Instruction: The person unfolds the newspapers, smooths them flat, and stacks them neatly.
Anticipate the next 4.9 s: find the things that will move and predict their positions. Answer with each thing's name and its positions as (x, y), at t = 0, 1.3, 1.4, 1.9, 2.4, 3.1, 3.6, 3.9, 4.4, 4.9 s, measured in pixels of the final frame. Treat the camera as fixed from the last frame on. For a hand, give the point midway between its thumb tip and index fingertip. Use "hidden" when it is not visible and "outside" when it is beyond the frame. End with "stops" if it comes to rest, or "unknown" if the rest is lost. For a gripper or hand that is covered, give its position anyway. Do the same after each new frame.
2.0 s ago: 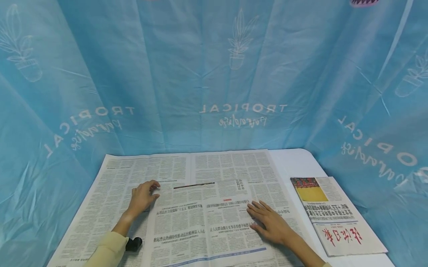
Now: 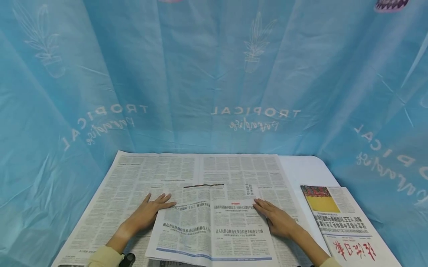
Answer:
folded newspaper with blue stripe: (211, 224) (213, 225) (215, 225) (215, 215) (215, 209) stops
right hand: (260, 211) (258, 212) (260, 208) (265, 198) (262, 203) stops

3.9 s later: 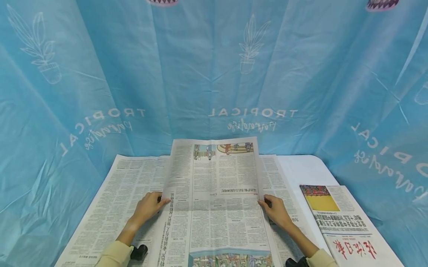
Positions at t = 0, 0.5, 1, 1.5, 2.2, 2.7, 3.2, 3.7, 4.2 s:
left hand: (170, 201) (168, 205) (167, 207) (167, 207) (167, 205) (191, 194) (229, 193) (253, 195) (258, 194)
right hand: (261, 205) (260, 203) (259, 204) (260, 206) (265, 226) stops

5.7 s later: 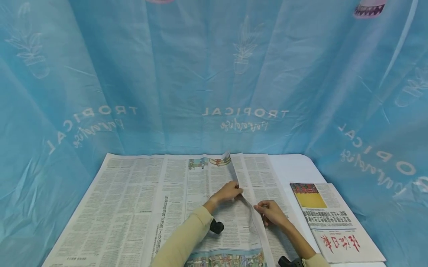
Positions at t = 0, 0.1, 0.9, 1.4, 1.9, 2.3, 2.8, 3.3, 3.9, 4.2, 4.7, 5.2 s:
folded newspaper with blue stripe: (211, 213) (212, 213) (213, 212) (211, 212) (210, 211) (210, 212) (209, 212) (204, 212) (202, 212) (199, 212) (196, 211) (195, 210)
left hand: (244, 192) (244, 190) (212, 187) (195, 185) (194, 190) (186, 193) (169, 204) (154, 207) (147, 210) (139, 211) (128, 211) (120, 213)
right hand: (256, 210) (256, 210) (256, 210) (255, 209) (255, 207) (256, 207) (256, 207) (257, 208) (261, 208) (263, 208) (270, 208) (277, 208)

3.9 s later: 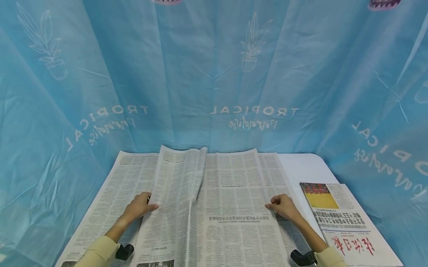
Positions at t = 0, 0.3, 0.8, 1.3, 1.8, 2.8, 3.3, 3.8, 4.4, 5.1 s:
folded newspaper with blue stripe: (210, 209) (208, 209) (204, 208) (203, 208) (201, 208) (197, 208) stops
left hand: (157, 206) (149, 207) (139, 207) (132, 208) (122, 209) (99, 203) stops
right hand: (270, 207) (272, 208) (279, 207) (287, 208) (294, 209) (297, 208) stops

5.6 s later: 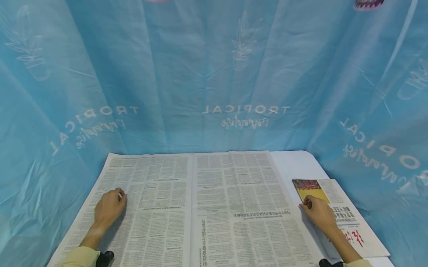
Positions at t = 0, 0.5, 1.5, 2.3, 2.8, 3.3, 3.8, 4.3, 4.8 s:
folded newspaper with red title and yellow photo: (336, 214) (335, 215) (324, 219) (304, 221) (297, 220) (279, 217) (261, 217) (250, 217) (241, 218)
left hand: (125, 198) (180, 197) (221, 204) (224, 206) (223, 206) (223, 205) stops
right hand: (304, 208) (315, 217) (308, 224) (287, 227) (280, 227) (265, 226) (247, 228) (237, 229) (225, 232)

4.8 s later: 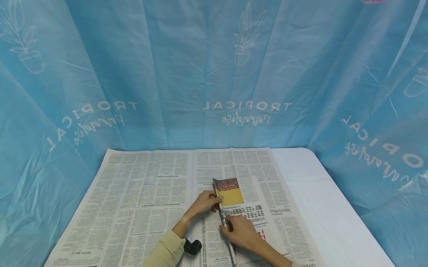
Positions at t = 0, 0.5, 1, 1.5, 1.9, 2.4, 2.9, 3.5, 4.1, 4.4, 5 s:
folded newspaper with red title and yellow photo: (241, 217) (240, 217) (237, 217) (227, 217) stops
left hand: (223, 200) (221, 199) (212, 192) (202, 193) (201, 193) (203, 182) (205, 183) (205, 186) (206, 181) (206, 180) (203, 177)
right hand: (225, 230) (225, 223) (229, 221) (238, 220) (244, 220) (243, 221) (243, 221) (243, 221) (243, 220) (243, 218) (248, 206)

